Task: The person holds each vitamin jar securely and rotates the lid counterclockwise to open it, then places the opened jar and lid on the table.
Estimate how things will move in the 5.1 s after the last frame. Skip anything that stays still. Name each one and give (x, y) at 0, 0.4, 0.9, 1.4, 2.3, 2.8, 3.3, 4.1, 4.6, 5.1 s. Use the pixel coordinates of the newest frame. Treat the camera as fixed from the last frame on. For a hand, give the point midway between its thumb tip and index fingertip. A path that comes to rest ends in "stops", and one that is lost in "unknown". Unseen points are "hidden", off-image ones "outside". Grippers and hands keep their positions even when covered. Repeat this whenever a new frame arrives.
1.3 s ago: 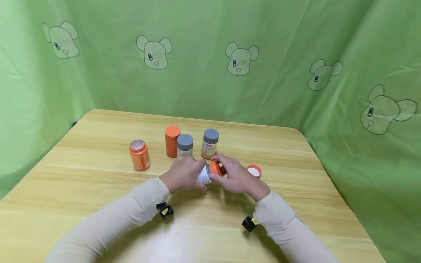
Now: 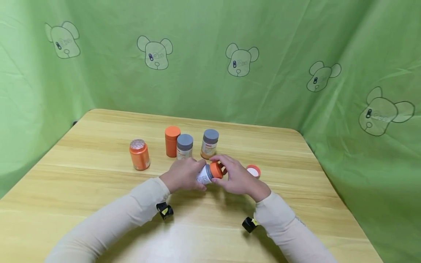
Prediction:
gray vitamin jar with white label: (204, 175) (205, 175) (198, 172) (184, 166) (170, 161) (168, 160) (166, 156) stops
orange screw lid: (216, 169) (219, 169) (229, 168) (243, 167) (266, 168) (267, 170) (266, 172) (266, 173) stops
left hand: (215, 178) (214, 178) (209, 174) (198, 169) (185, 164) (183, 161) (178, 156) (177, 152) (181, 146) (203, 157)
right hand: (221, 169) (223, 168) (233, 167) (251, 167) (276, 173) (279, 177) (278, 179) (278, 178) (268, 161) (232, 146)

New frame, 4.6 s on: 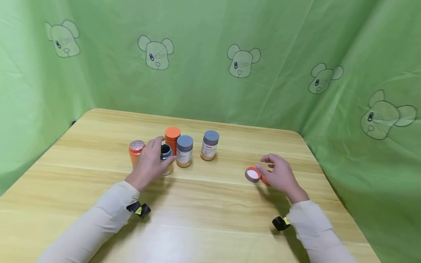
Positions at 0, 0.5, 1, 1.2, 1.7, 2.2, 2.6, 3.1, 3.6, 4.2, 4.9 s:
vitamin jar with gray lid: (209, 145) (209, 145) (209, 145) (209, 146) (212, 154) (210, 166) (206, 169) (205, 170) stops
left hand: (181, 147) (203, 159) (205, 169) (205, 170) (205, 173) (209, 170) (217, 172) (215, 175) stops
right hand: (268, 163) (233, 147) (219, 140) (217, 141) (221, 144) (221, 154) (217, 162) stops

